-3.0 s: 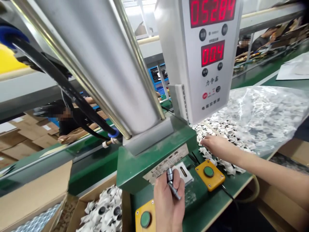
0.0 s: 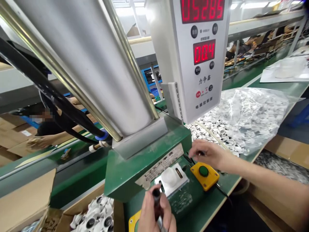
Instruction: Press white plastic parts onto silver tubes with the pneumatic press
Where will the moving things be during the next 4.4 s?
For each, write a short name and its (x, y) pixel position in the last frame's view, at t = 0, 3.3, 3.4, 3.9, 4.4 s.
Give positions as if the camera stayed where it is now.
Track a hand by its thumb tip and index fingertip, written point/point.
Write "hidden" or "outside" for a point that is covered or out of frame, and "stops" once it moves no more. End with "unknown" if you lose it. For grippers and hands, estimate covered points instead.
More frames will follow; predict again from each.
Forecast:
bunch of short silver tubes: (158, 206) (157, 202) (157, 199) (168, 190) (146, 215)
left hand: (152, 191)/(158, 185) (150, 178)/(155, 177) (150, 175)/(155, 176) (163, 166)/(165, 169) (140, 192)/(142, 191)
right hand: (195, 158)/(189, 160) (155, 175)/(157, 171) (156, 176)/(157, 172) (205, 148)/(199, 150) (209, 148)/(205, 154)

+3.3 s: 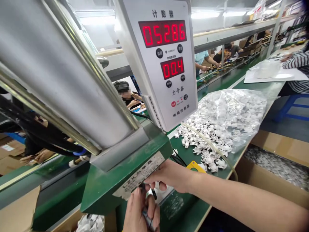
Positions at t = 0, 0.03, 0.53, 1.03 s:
bunch of short silver tubes: (147, 211) (147, 208) (158, 198) (137, 227)
left hand: (140, 187)/(145, 186) (141, 184)/(146, 184) (152, 174)/(155, 176) (131, 203)/(133, 202)
right hand: (144, 184)/(147, 180) (145, 185)/(147, 181) (196, 151)/(190, 153) (200, 150)/(197, 156)

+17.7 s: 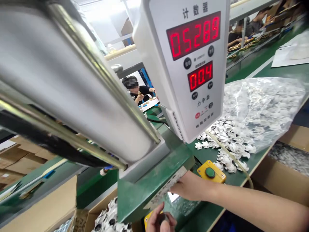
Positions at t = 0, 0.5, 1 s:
right hand: (166, 187)/(162, 180) (198, 151)/(193, 153) (199, 149)/(197, 145)

